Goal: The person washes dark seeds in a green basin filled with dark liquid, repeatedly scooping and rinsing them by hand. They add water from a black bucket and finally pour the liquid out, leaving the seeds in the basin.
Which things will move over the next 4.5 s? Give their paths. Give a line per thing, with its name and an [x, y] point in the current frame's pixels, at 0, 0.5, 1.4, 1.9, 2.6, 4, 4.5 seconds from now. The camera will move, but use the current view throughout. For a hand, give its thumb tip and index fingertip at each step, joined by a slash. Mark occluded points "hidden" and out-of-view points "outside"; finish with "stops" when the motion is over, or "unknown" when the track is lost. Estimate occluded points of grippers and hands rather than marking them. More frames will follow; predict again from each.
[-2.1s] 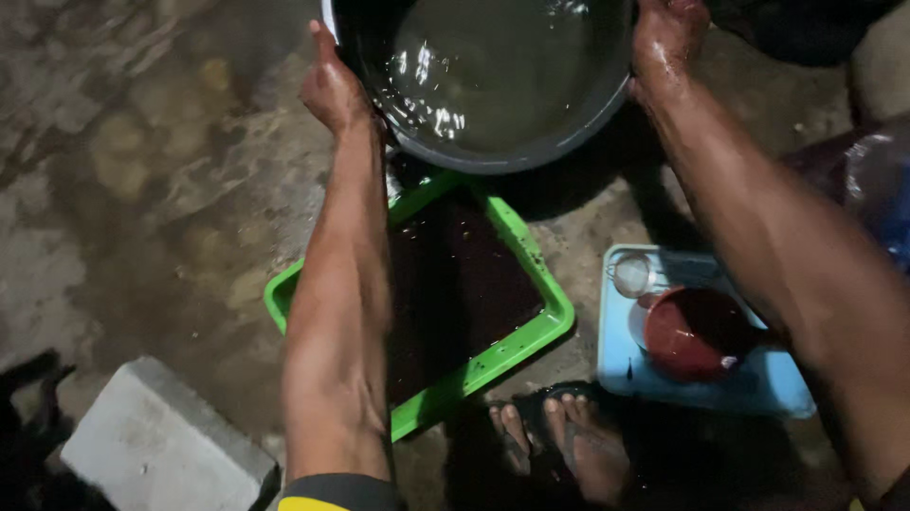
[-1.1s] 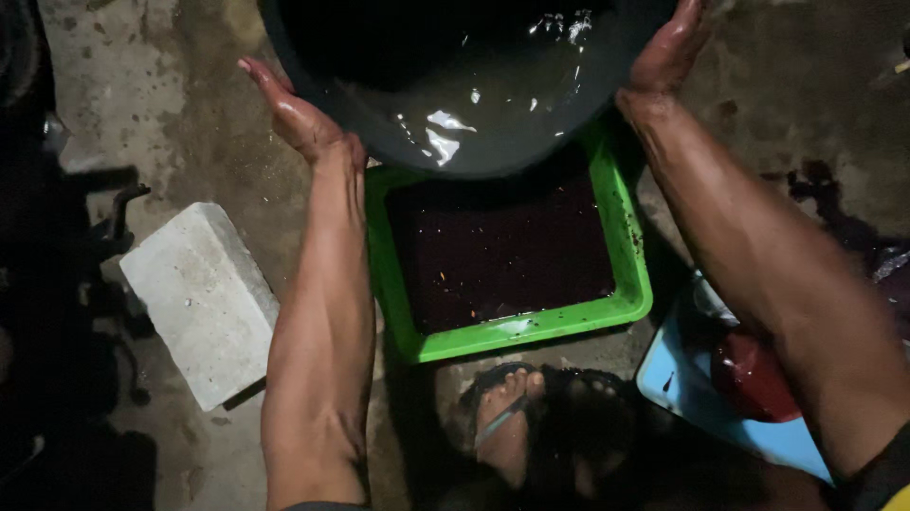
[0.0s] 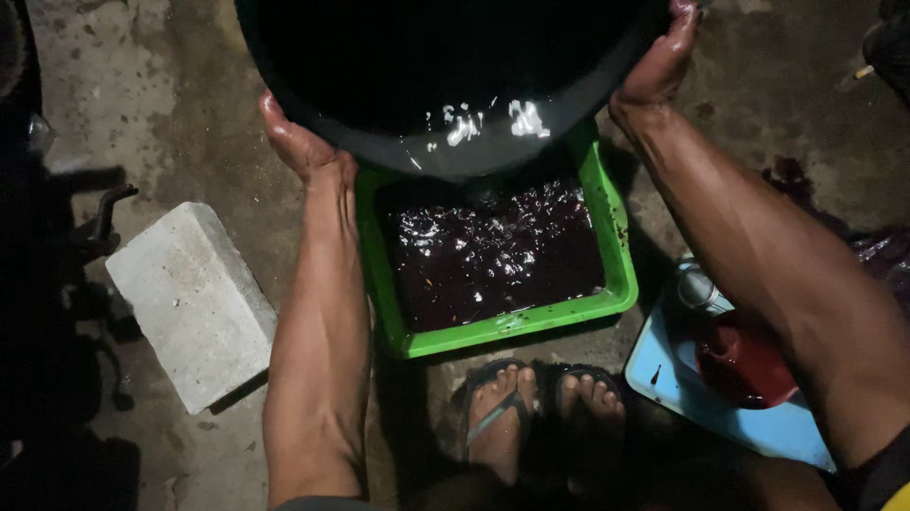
black plastic bucket: [455, 50] [451, 52] [476, 61] [503, 49] [721, 53] [758, 67] [758, 67]
left hand: [264, 95]/[292, 65] [268, 107]/[294, 81] [287, 117]/[301, 103] [285, 85]/[302, 56] [643, 166]/[647, 116] [465, 300]/[456, 275] [464, 318]/[462, 302]
right hand: [688, 4]/outside outside/[655, 4] [719, 25]/[689, 48] [769, 13]/[745, 14] [907, 46]/[909, 31] [512, 275]/[511, 252] [551, 266]/[565, 268]

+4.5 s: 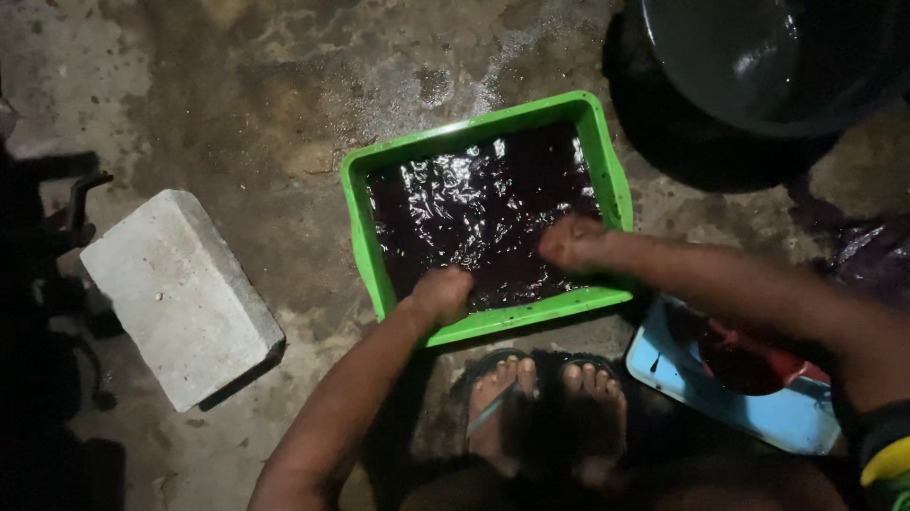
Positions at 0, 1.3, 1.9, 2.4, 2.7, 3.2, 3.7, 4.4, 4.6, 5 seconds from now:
left hand: [464, 306]/[462, 290] [449, 305]/[443, 281] [482, 232]/[475, 249] [481, 226]/[471, 188] [488, 271]/[484, 209] [477, 285]/[494, 233] [478, 199]/[468, 180] [519, 196]/[512, 182] [511, 186]/[506, 184] [467, 171]/[469, 191]
right hand: [552, 253]/[565, 255] [494, 287]/[487, 270] [536, 197]/[542, 194] [549, 252]/[555, 248] [571, 283]/[572, 274] [521, 195]/[532, 193] [536, 144]/[505, 193] [552, 135]/[493, 186] [551, 137]/[492, 185] [524, 156]/[521, 174]

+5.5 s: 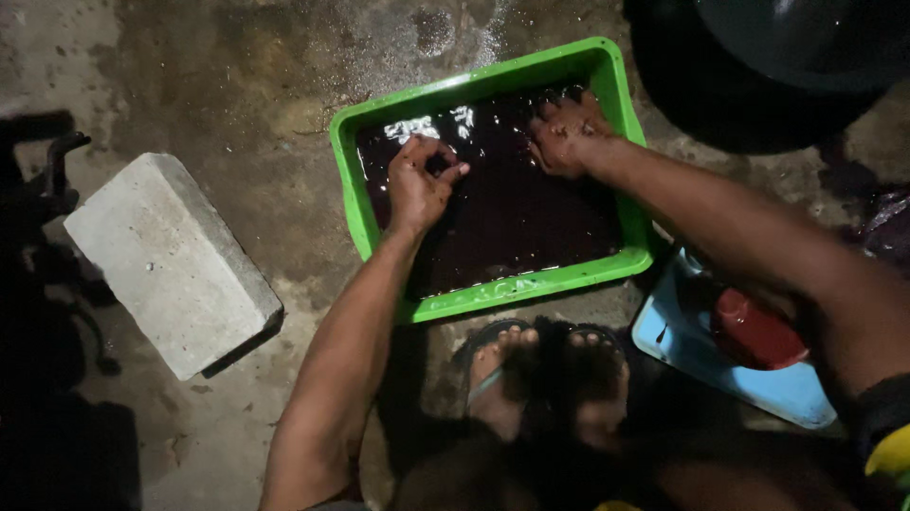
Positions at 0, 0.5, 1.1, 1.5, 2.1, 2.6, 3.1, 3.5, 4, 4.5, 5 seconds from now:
left hand: [466, 170]/[450, 164] [508, 222]/[499, 202] [509, 199]/[514, 201] [504, 192]/[508, 180] [477, 169]/[502, 185] [464, 164]/[506, 183] [443, 167]/[485, 173] [434, 187]/[418, 166] [372, 138]/[375, 139] [429, 171]/[418, 164] [449, 222]/[454, 189]
right hand: [535, 149]/[548, 132] [585, 252]/[586, 241] [545, 201]/[536, 213] [551, 189]/[527, 189] [543, 180]/[555, 182] [507, 185]/[504, 172] [512, 167]/[518, 163] [485, 139]/[473, 118] [412, 221]/[419, 207] [456, 293]/[454, 295] [524, 142]/[538, 144]

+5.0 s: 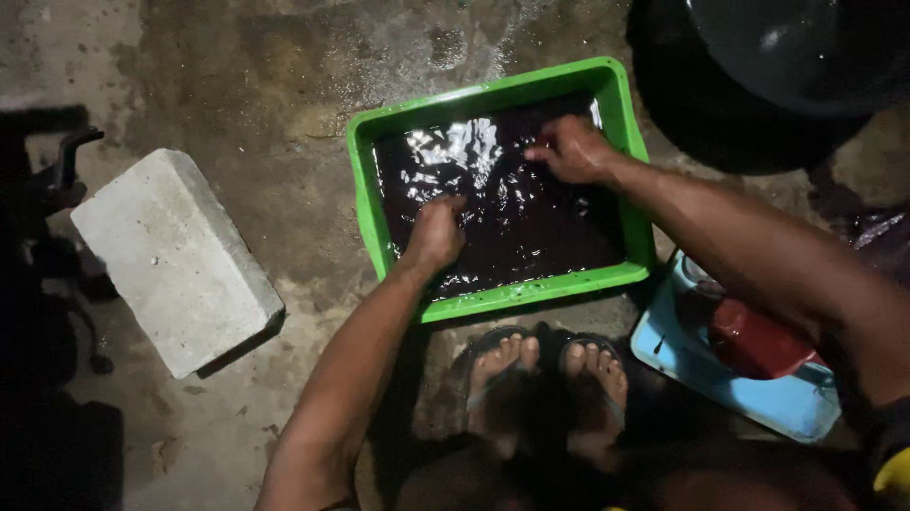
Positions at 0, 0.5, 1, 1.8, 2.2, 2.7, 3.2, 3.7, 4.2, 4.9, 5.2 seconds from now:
left hand: [456, 228]/[462, 197] [479, 196]/[478, 179] [498, 205]/[479, 159] [508, 183]/[512, 195] [509, 177]/[516, 176] [498, 176]/[502, 180] [497, 153]/[503, 149] [504, 175]/[490, 139] [477, 264]/[494, 213] [476, 220]/[501, 167] [464, 206]/[452, 156]
right hand: [532, 154]/[545, 157] [521, 165]/[525, 136] [539, 257]/[546, 250] [563, 161]/[545, 186] [555, 175]/[547, 183] [566, 175]/[556, 171] [540, 127]/[558, 136] [537, 166]/[549, 141] [582, 244]/[588, 239] [560, 163]/[558, 173] [552, 128]/[549, 137]

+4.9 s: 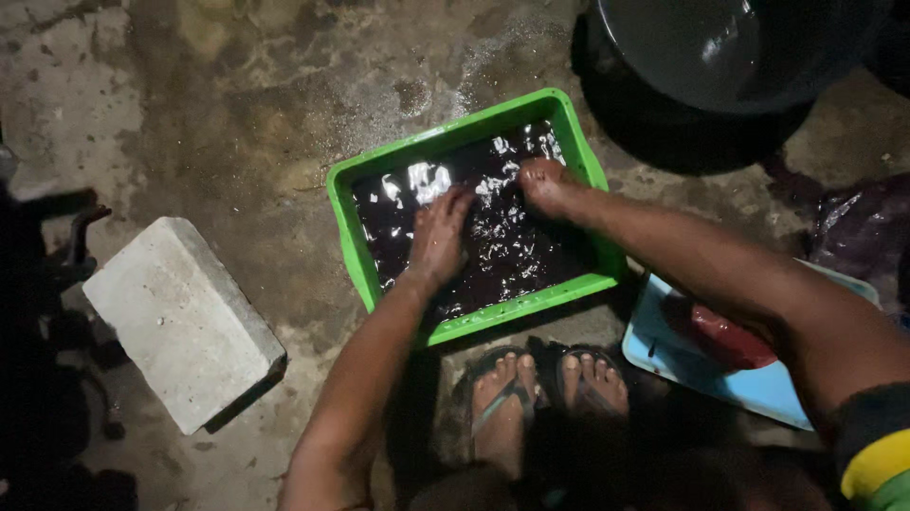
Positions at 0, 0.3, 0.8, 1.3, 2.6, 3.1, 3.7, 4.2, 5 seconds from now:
left hand: [451, 244]/[468, 192] [439, 232]/[422, 188] [415, 276]/[413, 261] [460, 301]/[453, 290] [465, 282]/[469, 265] [445, 184]/[478, 217] [451, 273]/[452, 259] [475, 264]/[469, 227] [478, 249]/[474, 210]
right hand: [524, 182]/[525, 191] [512, 151]/[512, 160] [442, 214]/[447, 216] [480, 274]/[484, 277] [545, 264]/[533, 253] [521, 193]/[520, 185] [532, 243]/[517, 225] [527, 217]/[533, 198] [543, 218]/[526, 194]

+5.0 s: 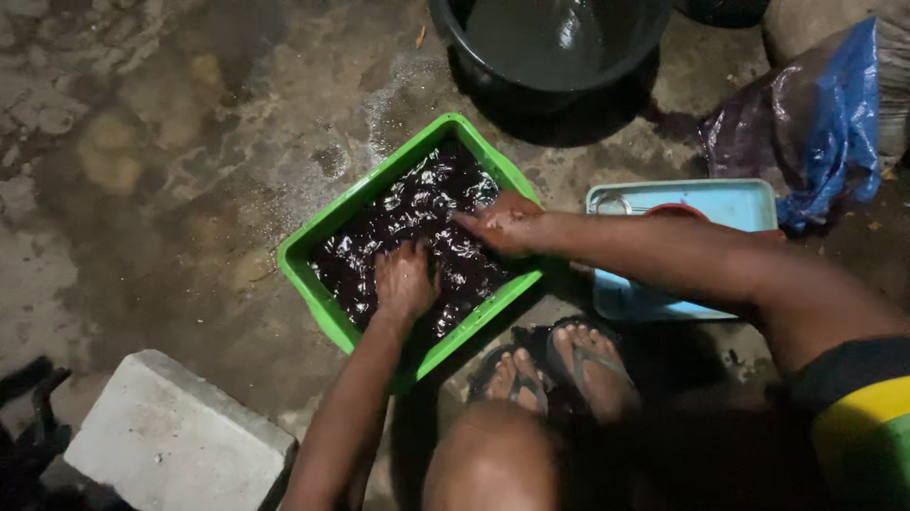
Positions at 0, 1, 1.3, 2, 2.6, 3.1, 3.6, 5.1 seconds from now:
green rectangular basin: [415, 251] [415, 251] [415, 251] [415, 251] [415, 251] [430, 251] [421, 240] [415, 98]
left hand: [436, 274]/[421, 241] [426, 262]/[411, 234] [409, 268]/[400, 239] [413, 264]/[393, 261] [395, 260]/[359, 216] [323, 291]/[336, 318] [291, 289]/[314, 309] [174, 6]/[220, 58]
right hand: [482, 226]/[461, 211] [482, 258]/[469, 238] [447, 241]/[426, 223] [433, 229]/[456, 244] [468, 162]/[455, 127] [505, 175]/[515, 187] [503, 158]/[518, 175] [565, 37]/[547, 55]

